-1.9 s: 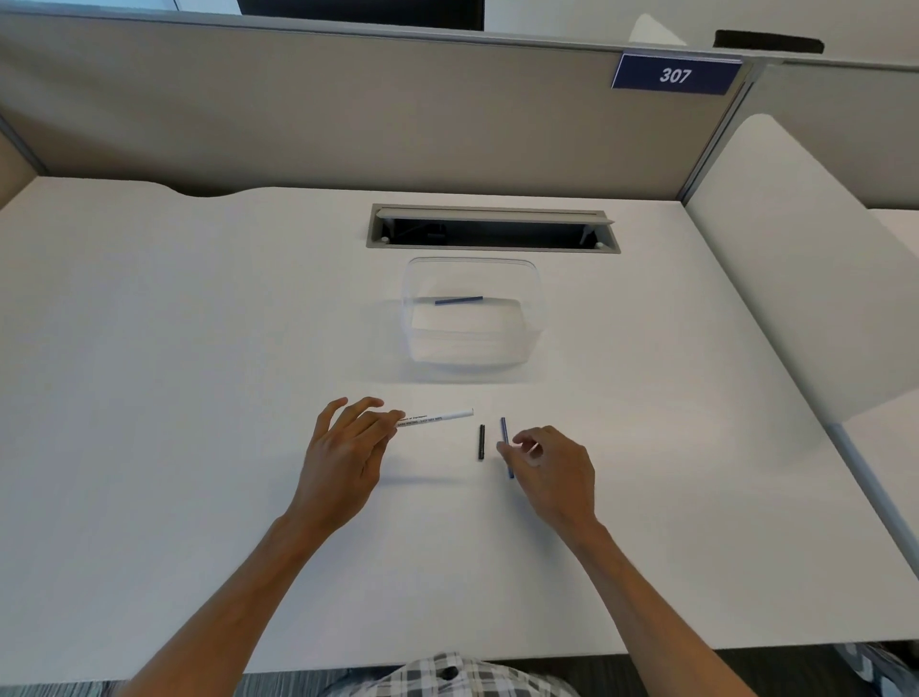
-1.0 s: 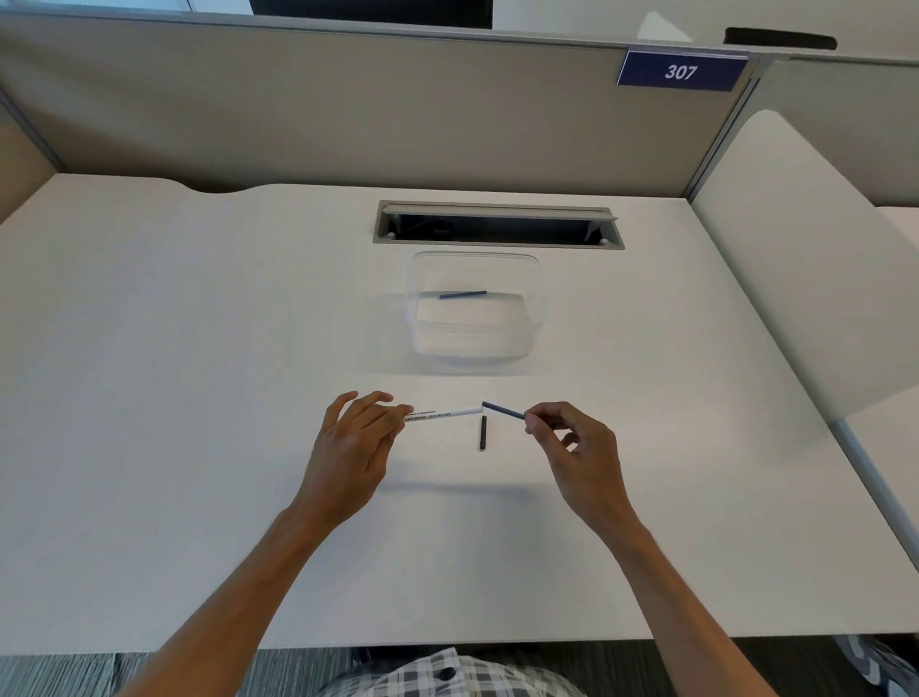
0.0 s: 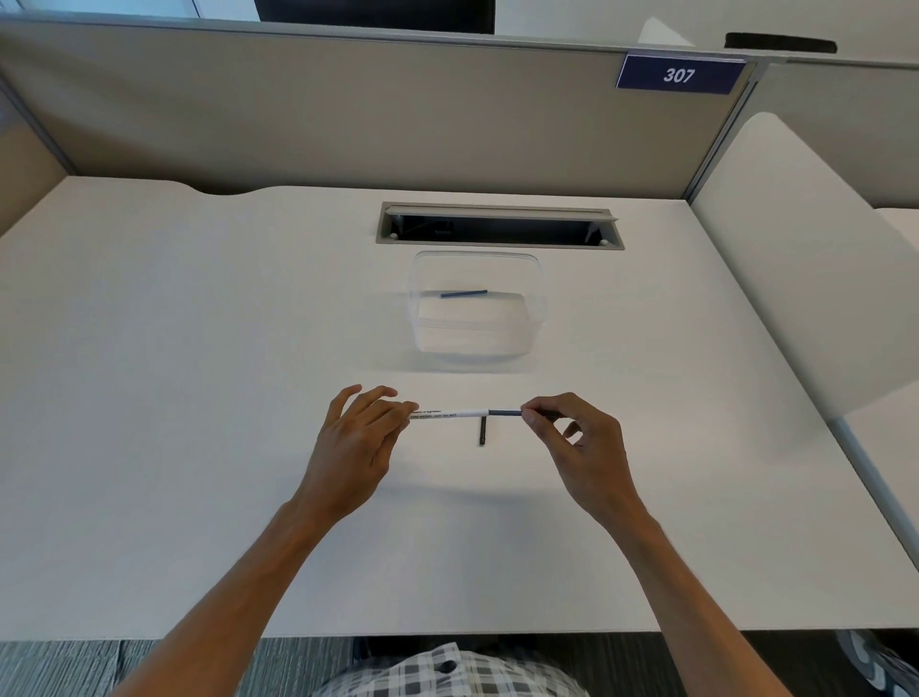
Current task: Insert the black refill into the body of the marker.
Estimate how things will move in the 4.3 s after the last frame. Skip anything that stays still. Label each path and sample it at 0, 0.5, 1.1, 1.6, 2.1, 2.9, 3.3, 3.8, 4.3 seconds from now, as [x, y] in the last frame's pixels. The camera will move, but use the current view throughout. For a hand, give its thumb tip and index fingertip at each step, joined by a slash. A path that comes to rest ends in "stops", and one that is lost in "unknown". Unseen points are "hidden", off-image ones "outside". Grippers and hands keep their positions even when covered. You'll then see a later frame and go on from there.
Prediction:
white marker body with black cap: [437, 415] [444, 413] [440, 409] [438, 408] [438, 402] [436, 399] stops
short black end plug: [482, 430] [482, 430] [482, 430] [482, 430] [482, 430] [483, 423] [487, 417] [511, 386] [498, 386]
right hand: [527, 413]/[525, 416] [496, 403]/[509, 406] [494, 401]/[496, 397] [499, 403]/[486, 397] [485, 427]/[494, 422] [480, 424]/[484, 430] [488, 419]/[490, 425] [517, 390]/[514, 390] [503, 387]/[501, 387]

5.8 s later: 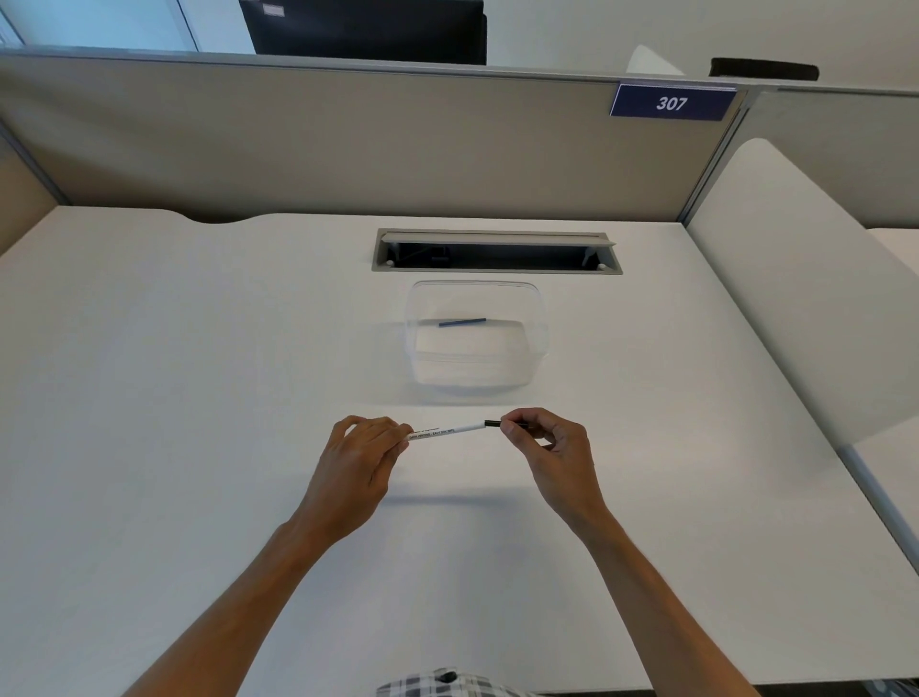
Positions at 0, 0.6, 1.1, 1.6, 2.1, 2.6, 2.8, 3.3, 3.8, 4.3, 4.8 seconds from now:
left hand: [398, 443]/[407, 434] [400, 444]/[413, 436] [402, 445]/[416, 436] [403, 445]/[416, 436] [408, 448]/[416, 448] [413, 445]/[420, 443] [419, 442]/[423, 438] [419, 436]/[424, 441] [425, 439]/[428, 439] [420, 434]/[423, 435] [423, 431]/[427, 432]
right hand: [506, 424]/[502, 429] [507, 427]/[505, 429] [510, 425]/[508, 425] [506, 429]/[506, 426] [506, 425]/[500, 423] [504, 425]/[497, 414] [502, 424]/[498, 415] [505, 418]/[494, 428] [520, 409]/[512, 431] [515, 425]/[508, 436] [515, 413]/[513, 447]

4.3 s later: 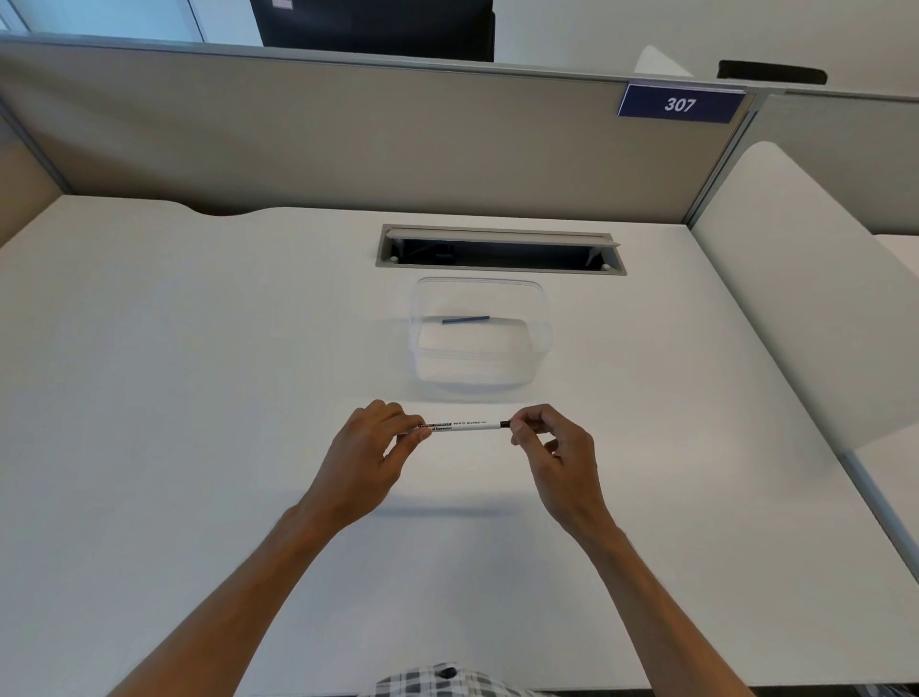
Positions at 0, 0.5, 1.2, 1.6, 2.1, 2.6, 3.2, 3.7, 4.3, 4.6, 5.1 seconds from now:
white marker body with black cap: [451, 427] [455, 423] [460, 422] [455, 416] [461, 419] [458, 421] [458, 422] [455, 423] [465, 411] stops
left hand: [423, 430]/[426, 430] [427, 427]/[430, 428] [432, 426]/[435, 427] [427, 422]/[430, 424] [433, 422]/[436, 424] [431, 423]/[435, 427] [439, 421]/[443, 427] [435, 422]/[439, 430] [450, 408]/[449, 418] [455, 402]/[451, 411] [454, 406]/[453, 411]
right hand: [518, 423]/[511, 433] [518, 411]/[516, 445] [520, 408]/[532, 451] [509, 414]/[507, 430] [520, 410]/[527, 452] [519, 415]/[512, 438] [516, 411]/[517, 444] [514, 409]/[511, 436] [523, 395]/[530, 436] [523, 391]/[533, 429] [519, 397]/[535, 440]

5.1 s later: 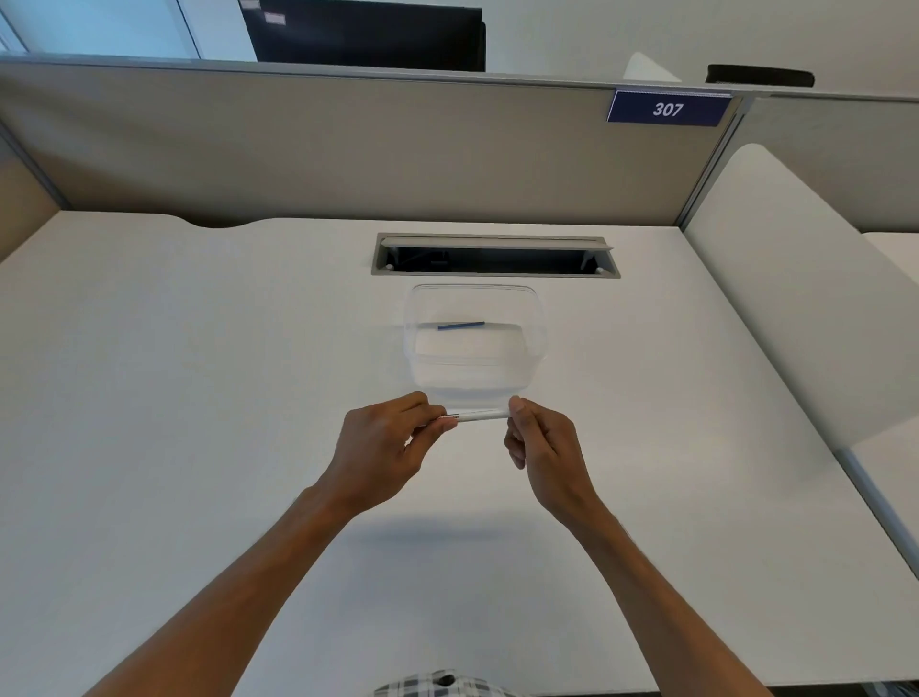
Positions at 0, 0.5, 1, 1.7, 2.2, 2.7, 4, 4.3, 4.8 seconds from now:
white marker body with black cap: [462, 418] [459, 418] [455, 421] [452, 420] [456, 418] [459, 410] [497, 432] [508, 435] [519, 444]
short black end plug: hidden hidden hidden hidden hidden [508, 391] [509, 394] [522, 394] [526, 398]
left hand: [448, 412]/[447, 416] [444, 415]/[444, 422] [440, 414]/[439, 423] [438, 414]/[435, 426] [441, 412]/[437, 422] [444, 415]/[449, 424] [399, 465]/[377, 429] [395, 470]/[376, 429] [394, 472]/[376, 431]
right hand: [513, 401]/[529, 444] [522, 410]/[518, 437] [514, 408]/[518, 444] [515, 411]/[513, 436] [508, 405]/[524, 437] [485, 405]/[472, 407] [506, 408]/[497, 404] [522, 401]/[504, 413] [522, 409]/[527, 426]

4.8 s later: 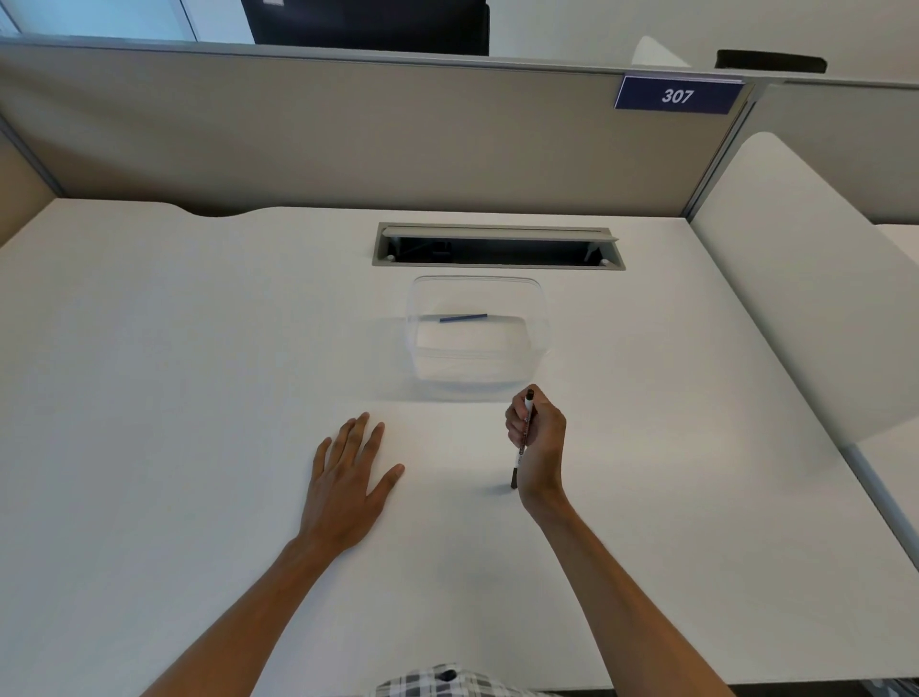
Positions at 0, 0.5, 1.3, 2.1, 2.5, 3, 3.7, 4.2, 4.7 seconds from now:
white marker body with black cap: [523, 440] [515, 418] hidden hidden [520, 441] [510, 439] [517, 449] [508, 465] [503, 478]
short black end plug: [530, 394] hidden hidden hidden [545, 396] [557, 404] hidden hidden [509, 539]
right hand: [526, 404]/[531, 421] [511, 397]/[524, 427] [513, 406]/[517, 432] [516, 407]/[529, 433] [532, 402]/[529, 429] [546, 400]/[518, 411] [528, 462]/[536, 463] [523, 494]/[530, 498] [506, 502]/[516, 515]

